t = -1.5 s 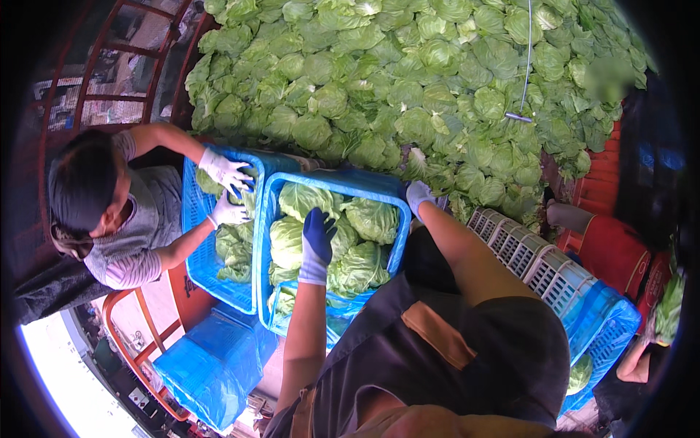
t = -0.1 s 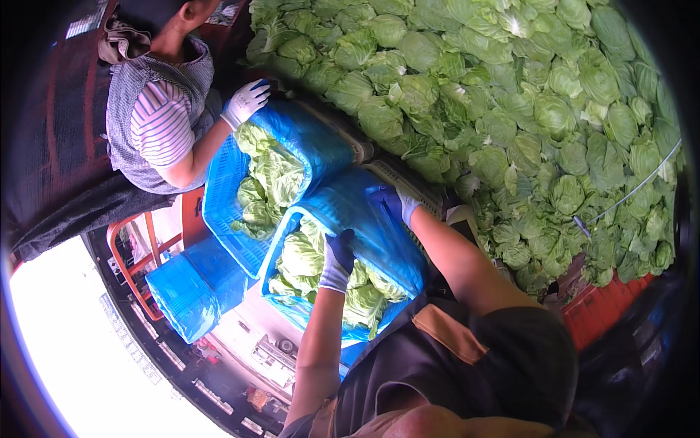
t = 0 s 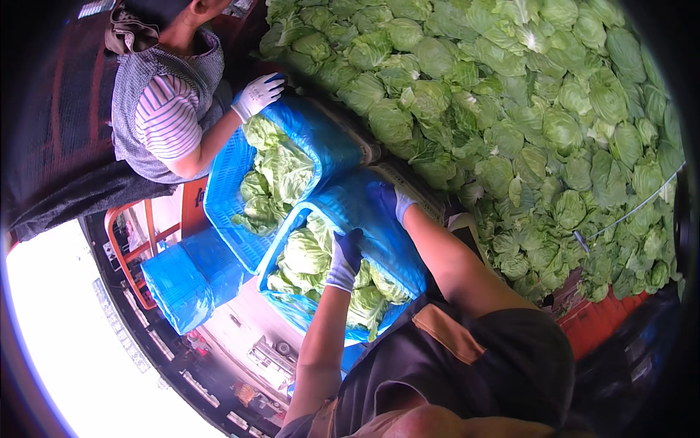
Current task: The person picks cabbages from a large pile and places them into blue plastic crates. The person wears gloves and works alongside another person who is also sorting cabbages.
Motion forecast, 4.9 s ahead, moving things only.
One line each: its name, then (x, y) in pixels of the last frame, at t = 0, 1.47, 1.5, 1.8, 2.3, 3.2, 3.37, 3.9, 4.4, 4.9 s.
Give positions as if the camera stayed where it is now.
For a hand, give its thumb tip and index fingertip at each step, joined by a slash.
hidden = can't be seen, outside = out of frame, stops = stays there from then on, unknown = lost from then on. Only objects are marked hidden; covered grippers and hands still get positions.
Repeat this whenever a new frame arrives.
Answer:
blue plastic liner bag: (361, 224) (325, 308) (325, 308) (324, 295) (306, 288) stops
blue crate with plastic liner: hidden (326, 396) (326, 396) (326, 396) (326, 396) (322, 391) (318, 385) (300, 374) (314, 363) (269, 362)
left hand: (359, 232)/(351, 216) (319, 335)/(324, 329) (315, 337)/(321, 331) (367, 325)/(374, 320) (341, 360)/(352, 359) (322, 374)/(331, 378) (319, 361)/(326, 362) (305, 343)/(313, 343) (358, 395)/(361, 386) (319, 386)/(318, 379)
right hand: (363, 186)/(355, 182) (373, 291)/(374, 279) (404, 272)/(406, 258) (369, 295)/(369, 290) (284, 339)/(280, 333) (315, 299)/(307, 290) (313, 300)/(306, 291) (291, 355)/(281, 338) (294, 358)/(295, 353) (248, 373)/(249, 365)

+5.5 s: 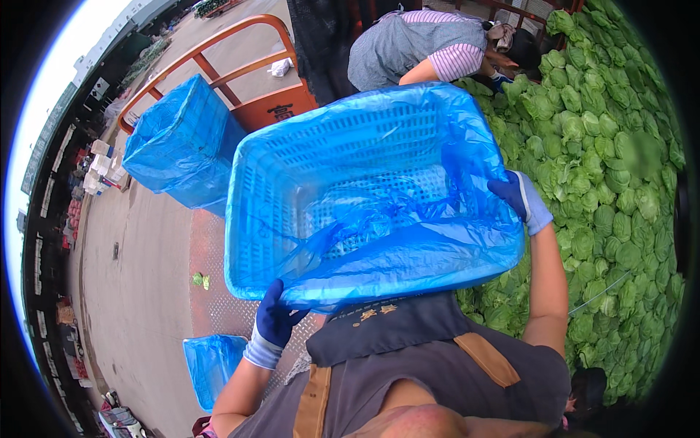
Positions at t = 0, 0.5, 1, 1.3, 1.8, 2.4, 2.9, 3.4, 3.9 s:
blue crate with plastic liner: (372, 199) (399, 199) (394, 202) (395, 204) (406, 204) (407, 192) (410, 197) (408, 210) (420, 208)
left hand: (269, 292)/(280, 284) (297, 268)/(306, 256) (274, 260)/(281, 248) (296, 267)/(301, 258) (319, 283)/(327, 270) (312, 263)/(324, 257) (368, 278)/(380, 273) (270, 283)/(271, 263) (459, 204)/(449, 185)
right hand: (490, 184)/(488, 184) (567, 229)/(555, 218) (505, 241)/(497, 241) (531, 212)/(515, 207) (547, 190)/(545, 192) (554, 181)/(555, 182) (546, 186)/(542, 190) (533, 192)/(521, 198) (496, 226)/(492, 214)

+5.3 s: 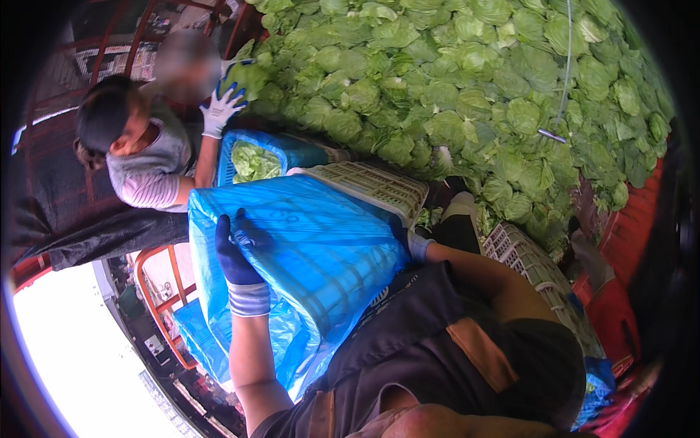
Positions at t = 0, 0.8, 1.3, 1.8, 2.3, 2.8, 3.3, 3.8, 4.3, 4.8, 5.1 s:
blue crate with plastic liner: (295, 279) (300, 253) stops
green cabbage: (443, 129) (443, 129) (443, 129) (445, 139) (466, 39) (236, 277) hidden hidden hidden hidden hidden
left hand: (220, 226)/(238, 210) (162, 207)/(179, 214) (415, 157)/(422, 163) (441, 143)/(440, 132) (411, 0)/(437, 9) (204, 292)/(211, 261) (262, 233)/(266, 233) outside unknown
right hand: (386, 222)/(382, 230) (433, 180)/(432, 189) (452, 117)/(455, 114) (440, 129)/(449, 123) (517, 48)/(496, 36) (277, 248)/(246, 201) (309, 199)/(287, 160) unknown

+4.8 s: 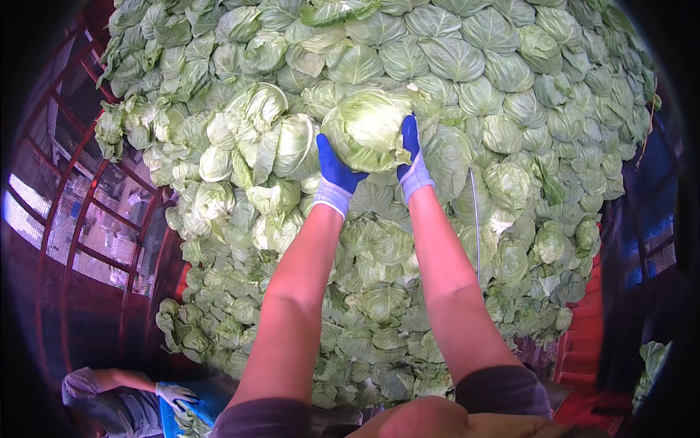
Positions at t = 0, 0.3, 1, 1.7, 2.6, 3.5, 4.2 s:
pale cabbage with ruffled leaves: (369, 129) (342, 192) hidden outside outside outside hidden
round cabbage with dark outer leaf: (385, 243) (385, 243) (385, 243) (385, 243) (374, 314) hidden hidden
left hand: (317, 134)/(349, 131) (273, 181)/(302, 166) unknown
right hand: (406, 123)/(404, 113) (395, 224)/(400, 192) unknown

